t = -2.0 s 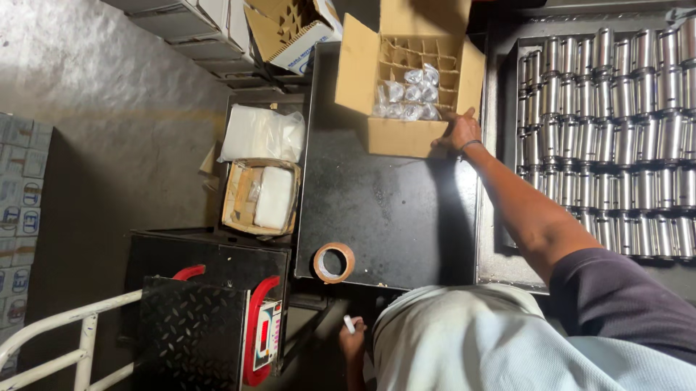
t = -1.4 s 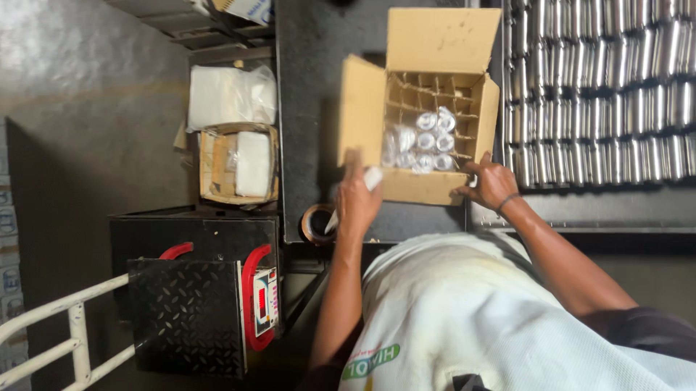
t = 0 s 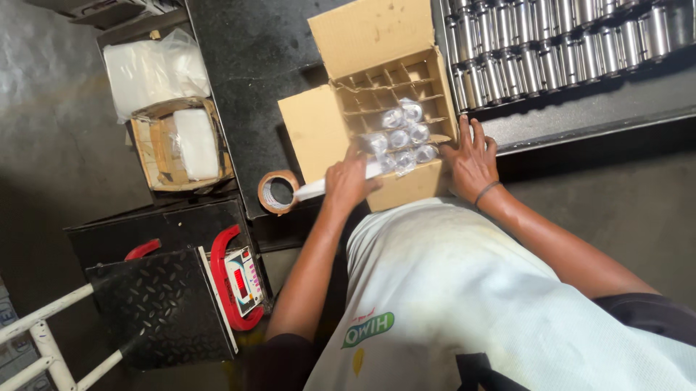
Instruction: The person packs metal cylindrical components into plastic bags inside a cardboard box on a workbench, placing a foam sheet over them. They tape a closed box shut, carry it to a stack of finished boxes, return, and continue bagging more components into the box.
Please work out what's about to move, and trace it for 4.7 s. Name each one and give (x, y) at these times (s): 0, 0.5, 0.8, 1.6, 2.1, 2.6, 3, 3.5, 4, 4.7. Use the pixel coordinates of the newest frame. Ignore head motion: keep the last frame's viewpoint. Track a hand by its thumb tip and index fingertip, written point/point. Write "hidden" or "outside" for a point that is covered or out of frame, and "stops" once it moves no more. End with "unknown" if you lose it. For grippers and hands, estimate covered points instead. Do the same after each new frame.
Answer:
thin folded bundle of plastic bags: (339, 180) (338, 163) (340, 161) (385, 162) (425, 151) (409, 135) (399, 158) (365, 194) (383, 164) (400, 138)
shiny metal cylinder: hidden hidden hidden hidden hidden (522, 31) (426, 130) (364, 123) hidden hidden
clear plastic bag: hidden hidden hidden hidden (458, 153) (436, 125) (419, 136) (369, 132) hidden hidden
clear plastic bag: hidden hidden hidden hidden hidden hidden hidden hidden (412, 135) (420, 122)
left hand: (379, 184)/(363, 159) (370, 175)/(363, 160) (372, 167)/(366, 154) (384, 144)/(386, 131) (448, 131)/(438, 138) (424, 126)/(417, 121) (407, 135)/(411, 131) (359, 177)/(363, 168) (388, 141)/(388, 132) (414, 133)/(406, 134)
right hand: (454, 170)/(447, 152) (417, 153)/(434, 131) (418, 148)/(435, 126) (405, 142)/(408, 128) (460, 133)/(452, 99) (523, 30)/(527, 53) (438, 136)/(428, 124) (367, 136)/(356, 117) (426, 118)/(426, 123) outside

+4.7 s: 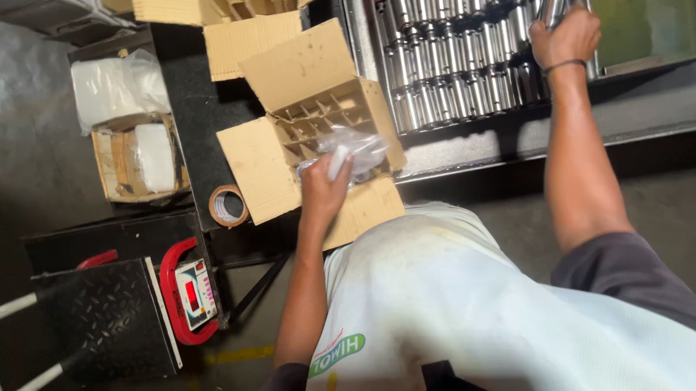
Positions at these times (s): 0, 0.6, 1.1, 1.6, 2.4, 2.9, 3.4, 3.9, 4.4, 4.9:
thin folded bundle of plastic bags: (338, 162) (336, 175) (327, 192) (348, 177) (351, 167) (388, 177) (332, 200) (346, 202) (361, 172) (357, 159)
shiny metal cylinder: (554, 13) (385, 171) (386, 163) hidden hidden hidden hidden (378, 173) stops
clear plastic bag: (359, 148) (373, 164) (384, 163) hidden hidden hidden hidden (378, 173) stops
shiny metal cylinder: hidden hidden hidden (564, 72) (585, 72) (406, 143) (370, 179) (370, 153) hidden hidden
clear plastic bag: hidden hidden hidden hidden (364, 158) (382, 135) (374, 176) (376, 149) hidden hidden
clear plastic bag: hidden hidden hidden hidden hidden hidden hidden hidden (402, 167) (380, 154)
left hand: (350, 158)/(345, 159) (336, 147)/(344, 143) (329, 165)/(331, 164) (337, 155)/(338, 141) (364, 163)/(361, 168) (388, 177)/(395, 163) (336, 169)/(342, 170) (345, 181)/(353, 176) (380, 146)/(381, 147) (370, 155)/(363, 152)
right hand: (543, 20)/(571, 12) (391, 159)/(377, 149) (380, 182)/(384, 160) (359, 156)/(359, 145) (541, 87)/(578, 74) (422, 149)/(412, 161) (381, 178)/(378, 161) (374, 156)/(375, 134) (412, 158)/(417, 147) (518, 31)/(554, 17)

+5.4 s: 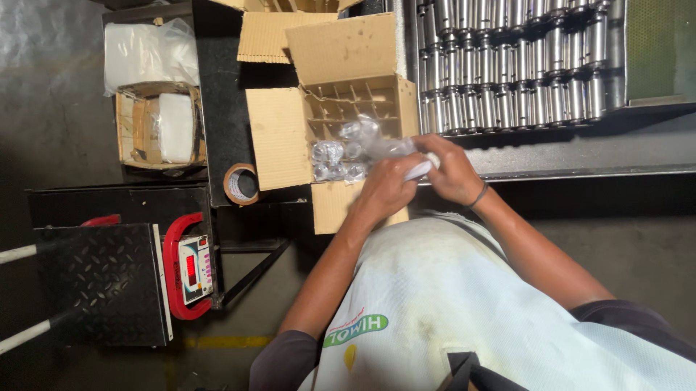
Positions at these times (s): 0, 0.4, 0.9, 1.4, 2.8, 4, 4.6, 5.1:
thin folded bundle of plastic bags: (419, 168) (345, 193) (357, 183) (397, 146) (331, 196) hidden hidden hidden
shiny metal cylinder: (400, 148) (393, 124) hidden hidden hidden hidden hidden (390, 124)
clear plastic bag: (381, 144) (386, 126) hidden hidden hidden hidden hidden (390, 124)
clear plastic bag: hidden hidden hidden (422, 156) (340, 139) hidden hidden hidden
shiny metal cylinder: hidden hidden hidden hidden hidden hidden (408, 147) (382, 164)
clear plastic bag: hidden hidden hidden hidden hidden (373, 143) (368, 136) (378, 169)
left hand: (410, 171)/(422, 163) (348, 164)/(351, 162) (361, 157)/(361, 147) (408, 144)/(399, 148) (321, 163)/(327, 168) (362, 146)/(355, 161) (388, 149)/(393, 149) (376, 173)/(385, 171)
right hand: (421, 165)/(416, 145) (396, 138)/(398, 119) (377, 146)/(382, 134) (427, 161)/(431, 138) (354, 138)/(342, 129) (480, 99)/(522, 58) (424, 156)/(418, 140) (378, 177)/(364, 165)

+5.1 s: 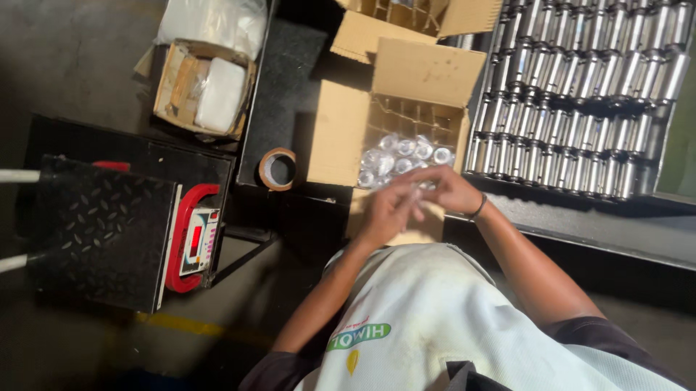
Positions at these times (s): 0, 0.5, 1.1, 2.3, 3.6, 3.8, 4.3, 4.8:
thick white stack of plastic bags: (221, 95) (221, 95) (221, 95) (231, 101) (226, 95) (250, 108) (406, 205) (454, 233)
shiny metal cylinder: (419, 189) (380, 140) hidden hidden hidden hidden hidden hidden
clear plastic bag: (413, 192) (383, 159) hidden hidden hidden hidden hidden hidden
left hand: (414, 196)/(421, 196) (365, 182)/(369, 180) (338, 189)/(341, 193) (233, 113)/(208, 98) (227, 99)/(218, 94) (237, 111)/(236, 105) (360, 213)/(379, 174) (424, 241)/(423, 196)
right hand: (411, 200)/(398, 185) (375, 155)/(376, 140) (396, 111)/(390, 106) (402, 188)/(407, 170) (395, 179)/(400, 162) (384, 169)/(392, 147) (423, 200)/(417, 186) (474, 248)/(467, 206)

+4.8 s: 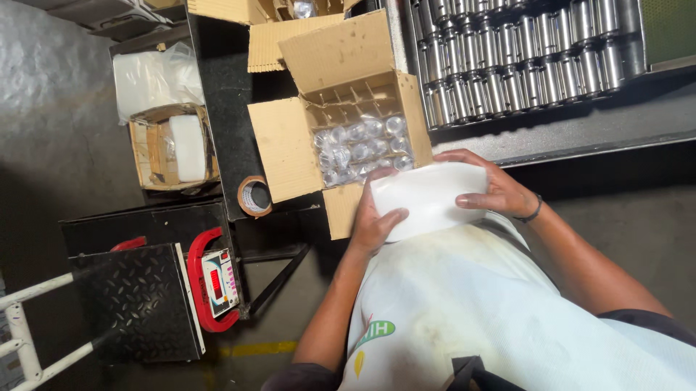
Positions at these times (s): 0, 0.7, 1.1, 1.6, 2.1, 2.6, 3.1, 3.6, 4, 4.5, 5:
thick white stack of plastic bags: (428, 199) (429, 190) (375, 153) (410, 189) (415, 151) (439, 119) (383, 135) (420, 158) (344, 181) (319, 215) (336, 181)
shiny metal cylinder: hidden hidden hidden hidden hidden hidden (600, 7) (430, 120) (396, 170) (325, 109) (319, 120)
clear plastic bag: hidden hidden hidden hidden hidden (455, 147) (402, 132) (405, 126) (388, 167) (330, 119) (319, 120)
left hand: (404, 215)/(391, 171) (385, 191)/(387, 164) (369, 123)/(372, 110) (419, 190)/(430, 185) (413, 134)/(418, 124) (443, 127)/(438, 118) (394, 132)/(385, 131) (417, 157)/(417, 138) (348, 154)/(351, 150) (328, 186)/(326, 187) (332, 168)/(342, 157)
right hand: (460, 204)/(441, 163) (456, 199)/(449, 186) (421, 204)/(398, 180) (396, 195)/(383, 181) (430, 142)/(435, 134) (478, 144)/(490, 129) (563, 25)/(590, 19) (460, 115)/(448, 133) (393, 148)/(378, 153) (314, 131)/(310, 110) (346, 167)/(344, 148)

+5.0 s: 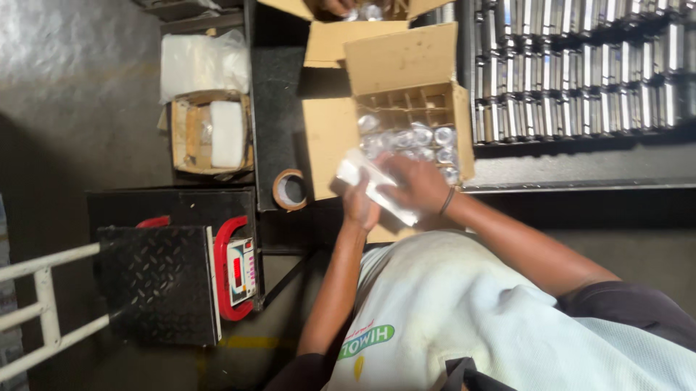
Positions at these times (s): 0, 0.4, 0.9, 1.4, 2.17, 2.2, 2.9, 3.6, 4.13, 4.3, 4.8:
thick white stack of plastic bags: (377, 187) (428, 156) (397, 162) (438, 180) (376, 207) (373, 208) (383, 190) (389, 171) (403, 189) (385, 200) (388, 211)
shiny metal cylinder: hidden hidden (658, 52) (457, 146) (392, 119) (390, 118) (387, 122) (387, 122) (387, 122) (387, 122) hidden
clear plastic bag: hidden (450, 174) (427, 144) (417, 153) (396, 136) (394, 133) (387, 122) (387, 122) (387, 122) (387, 122) hidden
shiny metal cylinder: hidden hidden hidden hidden hidden hidden (482, 122) (479, 123) (436, 165) (427, 185) (401, 116)
clear plastic bag: hidden hidden hidden hidden hidden hidden (421, 165) (424, 155) (424, 171) (420, 181) (398, 132)
left hand: (369, 172)/(380, 162) (443, 163)/(440, 157) (417, 156)/(406, 161) (432, 185)/(439, 165) (377, 175)/(376, 180) (376, 176)/(374, 181) (389, 159)/(394, 156) (406, 167)/(396, 168) (416, 164)/(419, 160) (383, 161)/(387, 168) (391, 184)/(394, 179)
right hand: (385, 174)/(386, 155) (443, 173)/(438, 140) (644, 53)/(674, 47) (479, 142)/(457, 166) (387, 129)/(383, 115) (386, 130)/(383, 119) (422, 159)/(424, 160) (475, 139)/(492, 145) (437, 168)/(430, 158) (421, 178)/(420, 161) (384, 130)/(399, 113)

